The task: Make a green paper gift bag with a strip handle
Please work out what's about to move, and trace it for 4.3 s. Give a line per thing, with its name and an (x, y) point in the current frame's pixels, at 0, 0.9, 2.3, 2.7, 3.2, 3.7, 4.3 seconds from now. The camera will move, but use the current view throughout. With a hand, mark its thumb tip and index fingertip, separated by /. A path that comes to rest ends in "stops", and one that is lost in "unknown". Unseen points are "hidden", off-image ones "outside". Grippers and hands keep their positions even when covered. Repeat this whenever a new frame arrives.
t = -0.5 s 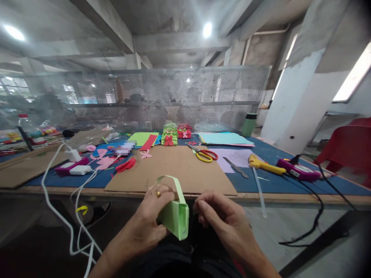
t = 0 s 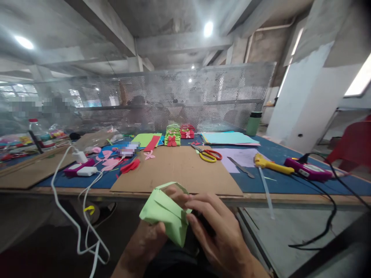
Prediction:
light green paper gift bag: (166, 215) (165, 231) (191, 263) (195, 267) (191, 244) (191, 238) (194, 244)
left hand: (164, 226)/(176, 192) (167, 252)/(183, 212) (182, 275)/(198, 257) (186, 277)/(195, 274) (187, 270)/(181, 223) (192, 248)/(188, 215) (181, 225)/(185, 235)
right hand: (193, 214)/(185, 208) (189, 220)/(178, 211) (191, 242)/(179, 239) (192, 242)/(180, 251) (194, 230)/(185, 238) (197, 224)/(191, 234) (196, 223)/(194, 236)

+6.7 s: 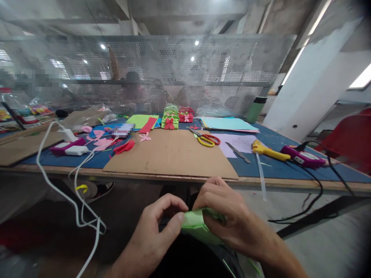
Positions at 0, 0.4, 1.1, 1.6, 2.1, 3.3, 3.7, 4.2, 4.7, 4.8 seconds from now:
light green paper gift bag: (197, 225) (194, 225) (190, 224) (190, 221) (192, 219) (192, 220) (188, 229) (184, 234) (181, 220) (182, 221)
left hand: (184, 213)/(187, 218) (183, 218)/(186, 221) (180, 214)/(183, 216) (192, 231)/(191, 211) (195, 224)/(192, 215) (188, 209)/(185, 216) (187, 213)/(184, 219) (184, 210)/(181, 221) (174, 199)/(169, 211) (172, 196)/(164, 210)
right hand: (206, 209)/(198, 220) (201, 207)/(199, 219) (198, 206)/(193, 220) (198, 206)/(191, 215) (196, 203)/(189, 209) (198, 208)/(195, 219) (197, 211)/(195, 217) (195, 212)/(192, 216) (210, 224)/(196, 183) (204, 212)/(195, 186)

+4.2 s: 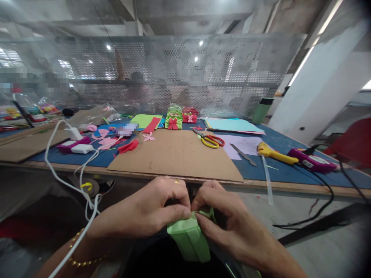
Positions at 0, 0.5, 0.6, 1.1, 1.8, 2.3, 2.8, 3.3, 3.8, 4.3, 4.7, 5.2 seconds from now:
light green paper gift bag: (189, 236) (186, 222) (186, 223) (186, 213) (184, 210) (178, 187) (177, 198) (177, 210) stops
left hand: (189, 213)/(186, 224) (179, 201)/(174, 213) (176, 198)/(169, 211) (173, 194)/(170, 205) (174, 194)/(173, 202) (163, 182)/(161, 179) unknown
right hand: (199, 214)/(196, 218) (217, 227)/(202, 185) (210, 215)/(200, 187) (201, 204)/(194, 198) (197, 196)/(188, 189) (206, 186)/(198, 175) (208, 208)/(202, 194) (201, 229)/(195, 228) (205, 228)/(208, 231) (205, 220)/(202, 225) (209, 221)/(198, 219) (217, 209)/(203, 187)

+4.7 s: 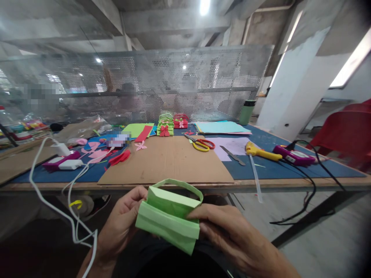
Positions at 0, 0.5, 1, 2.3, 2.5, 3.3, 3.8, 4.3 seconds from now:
light green paper gift bag: (169, 219) (168, 217) (172, 216) (176, 208) (175, 206) (169, 207) (168, 207) (169, 211)
left hand: (149, 202)/(149, 207) (143, 203)/(144, 208) (149, 206)/(149, 211) (166, 202)/(181, 178) (164, 200)/(179, 175) (167, 205)/(160, 179) (166, 208)/(163, 180) (162, 205)/(167, 179)
right hand: (200, 227)/(189, 225) (205, 213)/(193, 192) (198, 225)/(181, 204) (180, 202)/(182, 201) (185, 199)/(180, 197) (198, 219)/(193, 216) (198, 214)/(189, 208) (197, 209)/(188, 202)

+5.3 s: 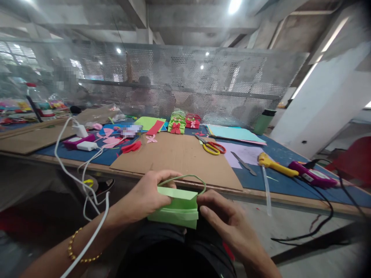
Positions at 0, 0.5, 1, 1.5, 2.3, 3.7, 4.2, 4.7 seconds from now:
light green paper gift bag: (175, 208) (176, 204) (177, 207) (179, 206) (181, 196) (183, 201) (183, 200) (178, 199)
left hand: (169, 200)/(184, 180) (170, 197)/(182, 175) (174, 198)/(191, 171) (176, 194)/(192, 185) (186, 189)/(190, 193) (185, 194)/(185, 199) (191, 191)/(183, 202) (189, 189)/(187, 194)
right hand: (200, 205)/(194, 205) (194, 218)/(188, 205) (188, 216)/(189, 215) (190, 215)/(188, 211) (207, 210)/(204, 199) (198, 209)/(194, 204) (196, 209)/(192, 203) (235, 199)/(230, 196)

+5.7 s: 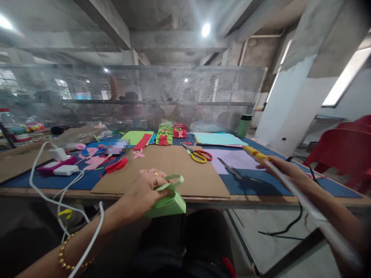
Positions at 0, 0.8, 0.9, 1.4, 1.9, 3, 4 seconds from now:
light green paper gift bag: (168, 204) (168, 208) (169, 209) (169, 210) (170, 211) (168, 216) (171, 230)
yellow hot glue gun: (257, 156) (225, 209) (225, 209) (221, 213) (223, 215) (235, 217) hidden
left hand: (175, 190)/(169, 200) (177, 193)/(169, 205) (178, 194)/(170, 206) (179, 195)/(174, 205) (180, 195)/(173, 207) (171, 197)/(176, 203) (174, 205)/(177, 213)
right hand: (267, 152)/(260, 161) (231, 225)/(218, 207) (232, 227)/(217, 208) (229, 231)/(218, 214) (230, 231)/(222, 225) (240, 235)/(227, 218) unknown

